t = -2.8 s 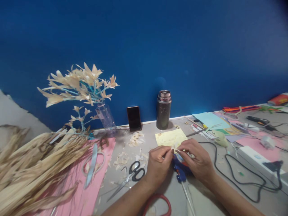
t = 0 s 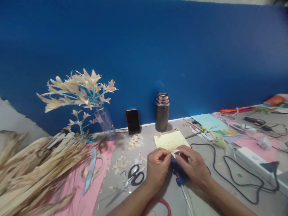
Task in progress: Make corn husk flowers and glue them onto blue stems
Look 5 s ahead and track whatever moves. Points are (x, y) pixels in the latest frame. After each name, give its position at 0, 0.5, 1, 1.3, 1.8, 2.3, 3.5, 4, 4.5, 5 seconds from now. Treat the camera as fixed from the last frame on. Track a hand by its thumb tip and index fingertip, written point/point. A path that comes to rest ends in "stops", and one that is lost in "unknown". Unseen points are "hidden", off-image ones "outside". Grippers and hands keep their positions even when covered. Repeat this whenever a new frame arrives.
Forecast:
small corn husk flower: (174, 153) (174, 155) (174, 153) (174, 153) (173, 153) (172, 152) (154, 172) (147, 165) (138, 157) (121, 151)
left hand: (170, 155)/(173, 157) (171, 155)/(172, 158) (173, 156)/(173, 153) (172, 154)/(174, 155) (173, 153)/(173, 158) (173, 152)/(172, 156) (153, 175)/(154, 174) (148, 170)/(145, 170) (138, 161)/(135, 164) (124, 153)/(122, 158)
right hand: (175, 154)/(175, 158) (175, 155)/(175, 157) (176, 151)/(180, 159) (176, 151)/(179, 160) (177, 148)/(179, 160) (176, 150)/(178, 161) (171, 161)/(175, 169) (171, 159)/(174, 167) (160, 142)/(162, 147) (140, 143)/(140, 139)

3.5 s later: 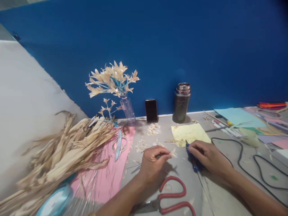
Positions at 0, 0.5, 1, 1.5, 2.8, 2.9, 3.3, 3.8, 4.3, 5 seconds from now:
small corn husk flower: (172, 154) (165, 147) (157, 140) (143, 133) (142, 134) (142, 134) (152, 139) (159, 145) (158, 143) (153, 141)
corn husk petal: hidden hidden hidden hidden hidden hidden (163, 138) (164, 150) hidden hidden
left hand: (171, 156)/(172, 155) (166, 151)/(164, 151) (158, 143)/(154, 145) (145, 135)/(143, 139) (145, 135)/(143, 139) (145, 135)/(143, 139) (152, 139)/(149, 142) (163, 147)/(158, 149) (161, 146)/(156, 148) (154, 141)/(150, 143)
right hand: (189, 147)/(193, 155) (189, 147)/(191, 154) (178, 130)/(180, 136) (157, 130)/(157, 127) (156, 132)/(156, 130) (156, 131)/(157, 129) (164, 137)/(164, 137) (167, 152)/(163, 147) (170, 147)/(166, 142) (207, 168)/(199, 159)

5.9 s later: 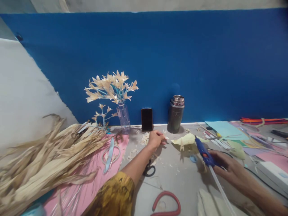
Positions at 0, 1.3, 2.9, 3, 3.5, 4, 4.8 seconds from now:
blue hot glue gun: (206, 156) (192, 150) (189, 155) (187, 155) (191, 156) (190, 157) (189, 158)
right hand: (210, 162)/(204, 154) (192, 156)/(187, 164) (189, 162)/(186, 164) (187, 164)/(185, 163) (189, 166)/(190, 165) unknown

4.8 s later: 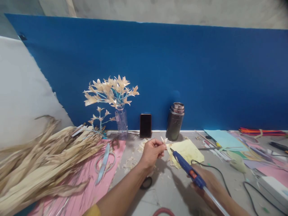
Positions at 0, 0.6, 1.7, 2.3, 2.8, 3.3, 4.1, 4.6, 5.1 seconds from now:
small corn husk flower: (165, 143) (163, 142) (166, 143) (187, 171) (182, 163) (186, 167) (182, 160) (181, 163) (185, 168)
blue hot glue gun: (189, 170) (187, 171) (181, 178) (189, 180) stops
left hand: (168, 146)/(162, 147) (167, 144)/(160, 145) (171, 147)/(163, 147) (192, 170)/(185, 167) (183, 163)/(176, 162) (183, 168)/(181, 168) (179, 160)/(177, 160) (183, 162)/(176, 162) (186, 169)/(182, 168)
right hand: (190, 182)/(189, 181) (191, 180)/(188, 182) (191, 188)/(188, 183) (189, 171)/(188, 171) (188, 168)/(189, 167) (187, 175)/(186, 158) (188, 164)/(188, 171) (201, 161)/(201, 167) (194, 167)/(195, 174)

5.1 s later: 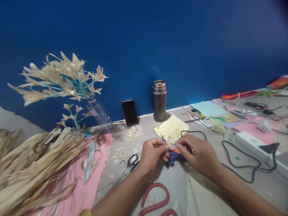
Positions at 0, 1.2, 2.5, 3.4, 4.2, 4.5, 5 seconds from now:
small corn husk flower: (170, 146) (171, 148) (165, 148) (160, 138) (163, 140) (163, 146) (141, 155)
left hand: (170, 146)/(167, 147) (172, 148)/(170, 150) (171, 152)/(168, 152) (165, 142)/(162, 143) (167, 143)/(164, 145) (166, 145)/(165, 148) (149, 159)/(147, 164)
right hand: (178, 143)/(179, 149) (175, 146)/(176, 150) (185, 135)/(189, 147) (162, 141)/(166, 150) (164, 145)/(164, 152) (166, 152)/(167, 158) (164, 153)/(164, 160)

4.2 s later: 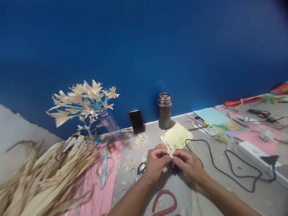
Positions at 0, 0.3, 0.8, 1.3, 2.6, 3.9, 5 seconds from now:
small corn husk flower: (171, 152) (171, 158) (153, 167) (152, 165) (158, 176) (168, 165) (167, 170)
left hand: (175, 156)/(172, 158) (175, 159)/(174, 161) (161, 171)/(159, 175) (158, 170)/(157, 171) (165, 179)/(163, 178) (164, 178)/(158, 175) (163, 172)/(163, 174)
right hand: (172, 156)/(172, 163) (173, 162)/(175, 168) (172, 163)/(172, 170) (169, 169)/(170, 180) (171, 176)/(184, 192) (170, 172)/(172, 176) (168, 175)/(171, 179)

